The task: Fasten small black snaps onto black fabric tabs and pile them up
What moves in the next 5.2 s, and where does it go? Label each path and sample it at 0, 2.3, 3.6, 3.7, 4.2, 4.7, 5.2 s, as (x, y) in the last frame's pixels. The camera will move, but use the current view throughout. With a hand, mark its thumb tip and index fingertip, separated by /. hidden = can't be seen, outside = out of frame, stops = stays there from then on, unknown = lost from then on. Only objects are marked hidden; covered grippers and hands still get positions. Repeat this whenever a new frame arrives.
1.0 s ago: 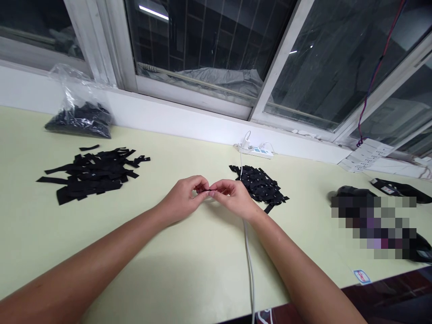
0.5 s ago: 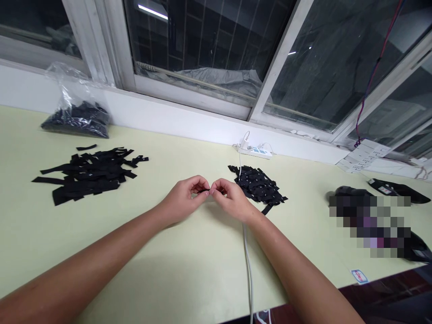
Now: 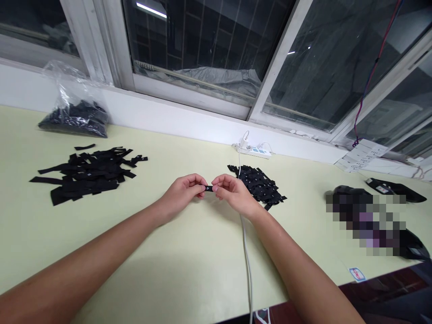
left hand: (206, 188)/(207, 188) (210, 189)/(211, 189) (206, 181)/(205, 178) (207, 181)/(206, 178) (208, 182)/(205, 176) (210, 192)/(208, 189) (210, 193)/(209, 191)
right hand: (213, 189)/(212, 185) (195, 213)/(190, 207) (199, 199)/(201, 193) (201, 197)/(202, 193) (206, 192)/(207, 195) (209, 194)/(212, 198) (209, 193)/(212, 194)

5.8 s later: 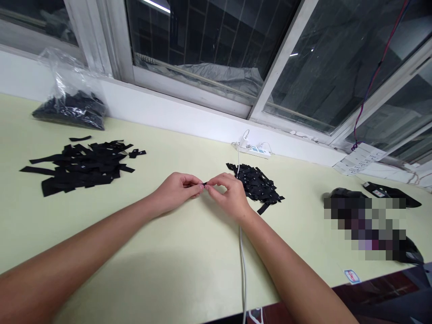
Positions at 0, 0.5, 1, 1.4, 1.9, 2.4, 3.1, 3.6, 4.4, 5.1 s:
left hand: (205, 187)/(205, 191) (204, 191)/(205, 194) (199, 193)/(204, 198) (201, 192)/(204, 197) (202, 192)/(206, 196) (203, 190)/(204, 192) (205, 189)/(204, 191) (200, 188)/(200, 192) (203, 188)/(203, 191) (203, 184)/(203, 187)
right hand: (209, 186)/(207, 188) (208, 193)/(202, 193) (206, 194)/(200, 195) (205, 193)/(201, 190) (206, 193)/(202, 192) (207, 189)/(200, 189) (206, 194)/(203, 194) (207, 193)/(206, 196) (205, 191)/(207, 183) (208, 184)/(208, 184)

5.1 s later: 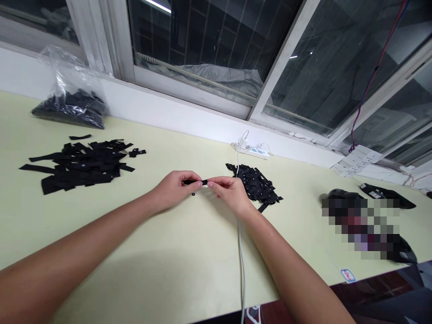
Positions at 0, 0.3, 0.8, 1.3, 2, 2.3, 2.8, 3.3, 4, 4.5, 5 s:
left hand: (203, 184)/(203, 186) (206, 186)/(206, 189) (206, 186)/(208, 188) (206, 186)/(206, 188) (206, 185)/(206, 188) (206, 184)/(205, 187) (205, 183)/(205, 187) (207, 184)/(207, 188) (206, 184)/(205, 188) (196, 174)/(197, 178) (197, 187)/(196, 191)

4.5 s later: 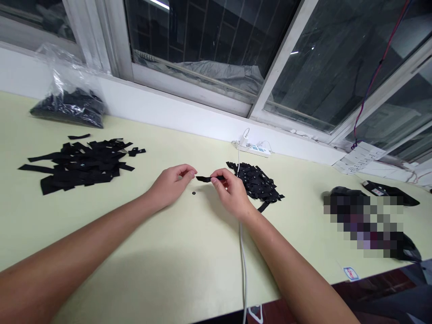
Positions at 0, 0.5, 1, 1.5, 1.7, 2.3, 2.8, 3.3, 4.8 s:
black fabric tab: (209, 179) (209, 179) (209, 180) (210, 180) (210, 181) (210, 181) (210, 180) (191, 209) (201, 190)
left hand: (196, 173)/(198, 176) (197, 186)/(197, 190) (195, 188)/(192, 192) (192, 181)/(189, 189) (190, 178)/(191, 182) (192, 188)/(186, 190) (192, 187)/(183, 191) (195, 180)/(192, 177) (205, 186)/(201, 183)
right hand: (213, 179)/(211, 180) (213, 179)/(210, 179) (214, 180)/(210, 180) (212, 181)/(210, 181) (212, 181)/(211, 181) (213, 180)/(210, 181) (213, 181)/(210, 181) (198, 206)/(197, 206) (205, 187)/(204, 187)

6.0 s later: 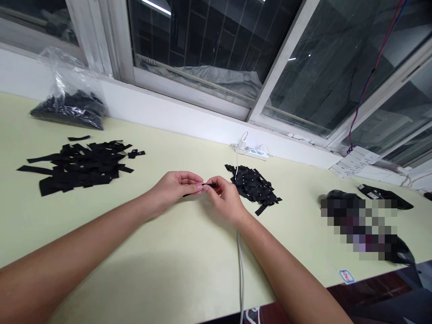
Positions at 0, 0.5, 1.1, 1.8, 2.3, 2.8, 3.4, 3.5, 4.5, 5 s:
left hand: (204, 187)/(202, 183) (207, 185)/(203, 182) (206, 185)/(202, 183) (207, 186)/(204, 183) (208, 189)/(209, 190) (208, 191)/(211, 191) (207, 190)/(210, 191) (207, 187)/(210, 182) (202, 186)/(204, 182) (167, 149)/(181, 145)
right hand: (205, 187)/(205, 188) (205, 187)/(207, 187) (205, 185)/(207, 182) (209, 183)/(211, 179) (209, 185)/(212, 178) (209, 187)/(210, 180) (209, 185)/(210, 179) (212, 182)/(215, 176) (265, 166)/(264, 163) (192, 208)/(200, 229)

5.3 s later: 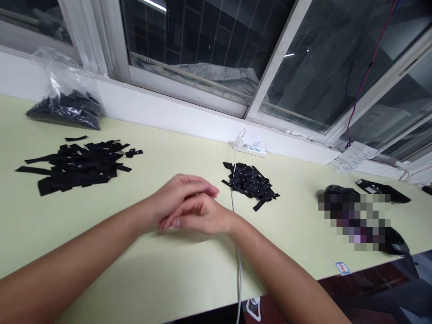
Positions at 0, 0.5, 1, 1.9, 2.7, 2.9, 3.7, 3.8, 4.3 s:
black fabric tab: hidden hidden hidden hidden (182, 172) (192, 185) (182, 186) (182, 186) (184, 179)
black fabric tab: hidden hidden hidden hidden (175, 188) (179, 199) (184, 195) stops
left hand: (213, 189)/(217, 195) (149, 155)/(146, 149) (128, 155)/(127, 158) (131, 154)/(131, 156) (185, 167)/(184, 171) (198, 179)/(197, 182) (182, 169)/(188, 168) (179, 178)/(189, 175) (183, 179)/(181, 180)

